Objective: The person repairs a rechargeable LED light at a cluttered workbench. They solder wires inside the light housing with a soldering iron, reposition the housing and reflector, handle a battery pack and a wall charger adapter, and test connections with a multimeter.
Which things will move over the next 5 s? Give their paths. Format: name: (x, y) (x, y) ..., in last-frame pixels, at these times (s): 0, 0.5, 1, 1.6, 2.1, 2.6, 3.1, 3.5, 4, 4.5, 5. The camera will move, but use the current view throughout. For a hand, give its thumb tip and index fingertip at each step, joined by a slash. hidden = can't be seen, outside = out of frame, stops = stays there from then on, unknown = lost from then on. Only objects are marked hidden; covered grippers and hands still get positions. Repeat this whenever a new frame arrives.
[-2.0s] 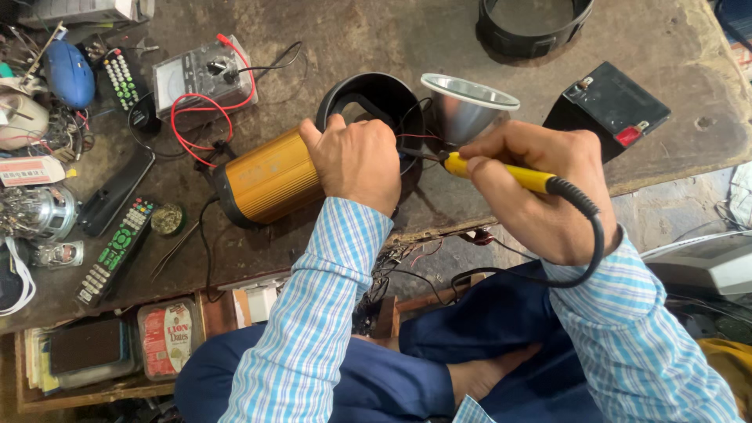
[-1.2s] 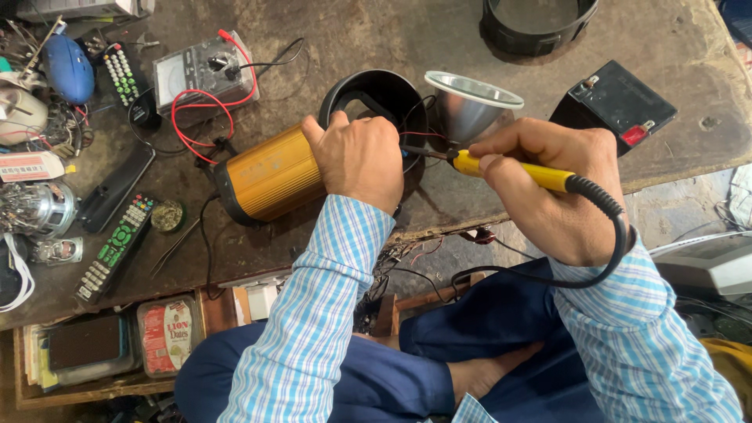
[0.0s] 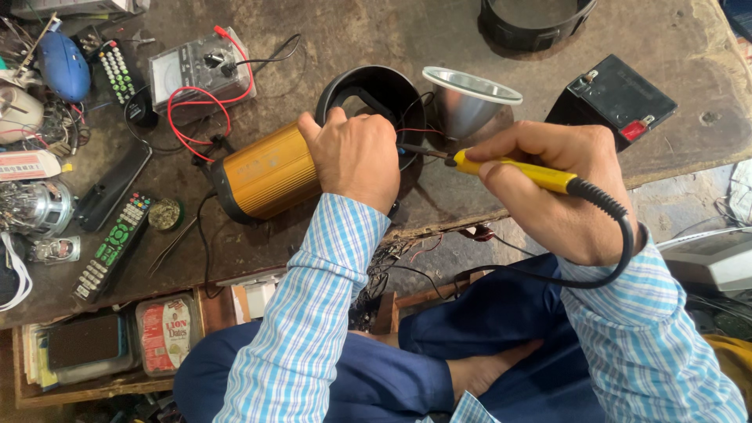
yellow soldering iron: (515, 173) (513, 168) (522, 166) (583, 185) (707, 147) (750, 208) (522, 328) hidden hidden hidden hidden
left hand: (375, 138)/(378, 152) (375, 137)/(379, 153) (375, 142)/(379, 156) (375, 140)/(378, 152) (375, 140)/(380, 152) (394, 153)/(381, 148) (263, 403)/(274, 349) outside/(221, 399) (233, 344)/(239, 306) (212, 354)/(236, 312) (189, 364)/(227, 316)
right hand: (494, 169)/(477, 153) (493, 170)/(475, 153) (507, 160)/(490, 146) (581, 183)/(562, 157) (681, 222)/(661, 194) outside/(718, 224) (505, 358)/(508, 323) (419, 236)/(428, 227) (413, 259)/(418, 241) (407, 271)/(411, 257) (404, 274)/(406, 263)

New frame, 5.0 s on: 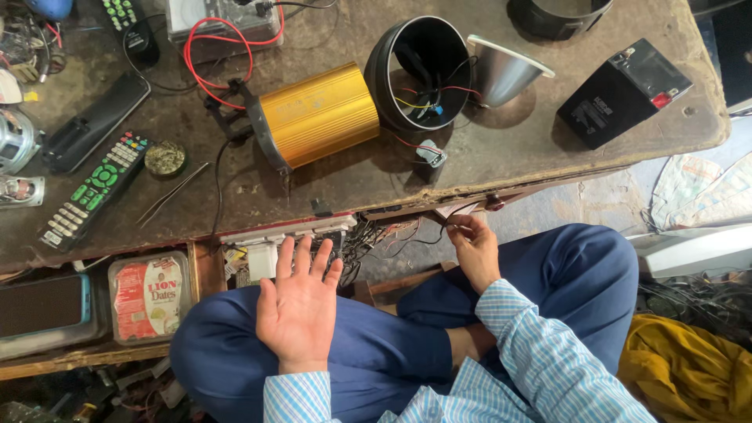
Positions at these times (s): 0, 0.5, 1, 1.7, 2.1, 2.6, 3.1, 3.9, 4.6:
black cylindrical light housing: (419, 76) (419, 76) (429, 70) (418, 61) (420, 60) (419, 60) (418, 63) (423, 67) (425, 71)
silver cone reflector: (505, 72) (505, 72) (505, 72) (505, 72) (505, 72) (505, 72) (505, 72) (516, 79) (505, 95)
left hand: (261, 283)/(293, 240) (381, 154)/(352, 104) outside outside outside outside outside outside outside
right hand: (445, 223)/(446, 214) (491, 168)/(494, 158) (458, 112)/(468, 106) (463, 97)/(485, 81) (465, 93)/(481, 88) (468, 90)/(483, 84) (471, 90)/(489, 79) (555, 104)/(570, 82) (548, 129)/(572, 98)

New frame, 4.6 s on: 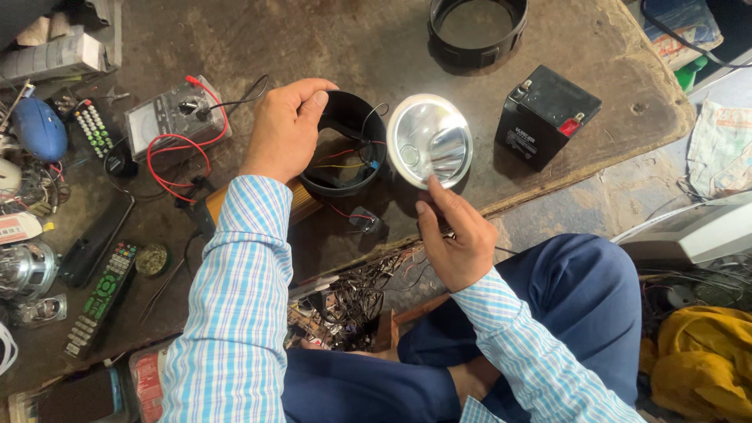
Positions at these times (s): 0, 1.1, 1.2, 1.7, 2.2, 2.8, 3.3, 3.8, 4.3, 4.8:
black cylindrical light housing: (340, 145) (340, 145) (340, 145) (341, 146) (345, 146) (355, 147) stops
silver cone reflector: (429, 143) (434, 121) stops
left hand: (324, 93)/(331, 89) (322, 93)/(330, 90) (322, 94)/(330, 89) (321, 97)/(329, 92) (322, 102)/(327, 94) (236, 184)/(211, 154) (235, 389)/(250, 355) (218, 389)/(243, 354) (210, 388)/(245, 361) (214, 395)/(242, 370)
right hand: (423, 206)/(432, 176) (388, 166)/(392, 193) (386, 170)/(389, 190) (383, 171)/(392, 193) (407, 178)/(408, 194) (405, 191)/(408, 218) (370, 232)/(378, 255) (372, 246)/(374, 256) (372, 249)/(377, 260) (363, 261)/(373, 276)

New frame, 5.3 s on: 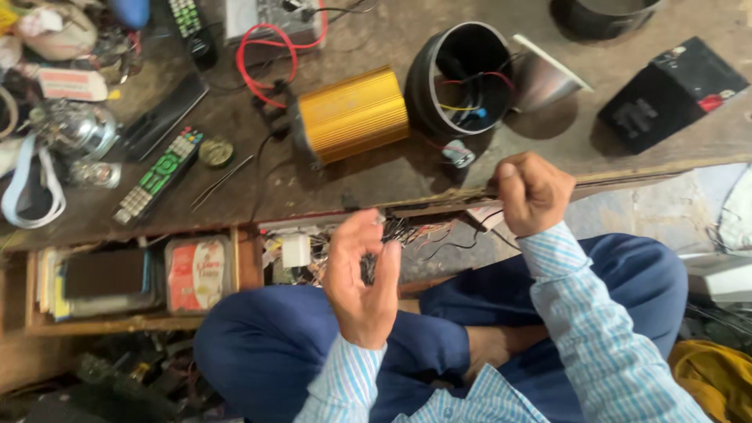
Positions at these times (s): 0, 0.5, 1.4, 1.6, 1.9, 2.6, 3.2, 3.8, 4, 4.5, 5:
left hand: (398, 248)/(379, 229) (569, 99)/outside (517, 100)/outside (512, 99)/outside (510, 97)/outside (511, 99)/outside (506, 100)/outside (506, 98)/outside (506, 97)/outside (499, 132)/outside (487, 116)/outside
right hand: (509, 162)/(503, 177) (554, 128)/(557, 121) (538, 112)/(547, 92) (528, 116)/(535, 96) (525, 117)/(532, 96) (518, 119)/(529, 105) (515, 121)/(534, 100) (523, 114)/(537, 91) (514, 117)/(524, 103) (527, 136)/(534, 123) (504, 133)/(514, 109)

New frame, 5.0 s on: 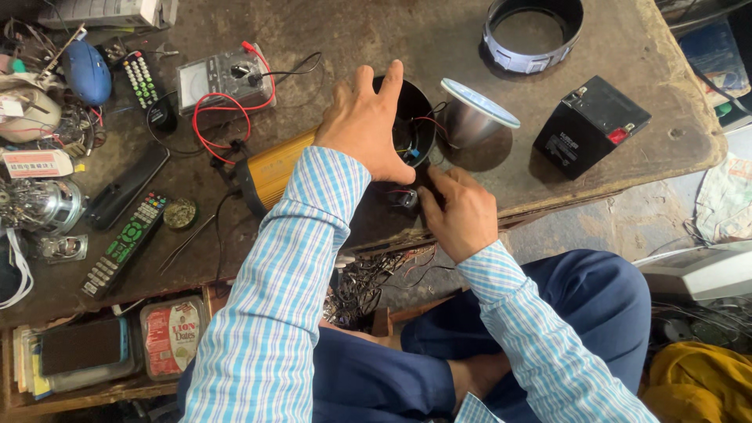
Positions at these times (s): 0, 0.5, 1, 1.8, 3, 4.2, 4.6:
left hand: (402, 177)/(392, 62) (403, 176)/(394, 58) (409, 181)/(406, 60) (402, 115)/(398, 112) (413, 140)/(403, 130) (414, 129)/(417, 128) (406, 133)/(401, 99)
right hand: (422, 191)/(429, 167) (425, 185)/(432, 167) (433, 189)/(438, 179) (430, 133)/(437, 114) (435, 133)/(434, 128) (441, 136)/(439, 132) (474, 139)/(489, 141)

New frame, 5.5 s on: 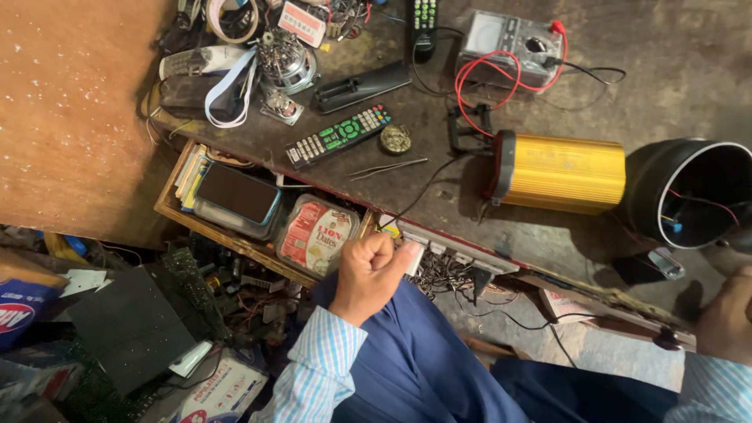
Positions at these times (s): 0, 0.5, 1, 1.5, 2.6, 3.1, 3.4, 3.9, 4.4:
roll of black tape: (233, 16) (233, 16) (234, 12) hidden (558, 359) (554, 354) (554, 353) (547, 354) (541, 353)
left hand: (411, 244)/(371, 268) (386, 232)/(349, 255) (230, 34)/(237, 7) unknown
right hand: (733, 268)/(719, 276) (690, 253)/(697, 268) (689, 248)/(698, 281) outside (657, 390)/(654, 379) (649, 389)/(645, 364) (651, 384)/(653, 376) (655, 373)/(651, 371) (632, 319)/(639, 318)

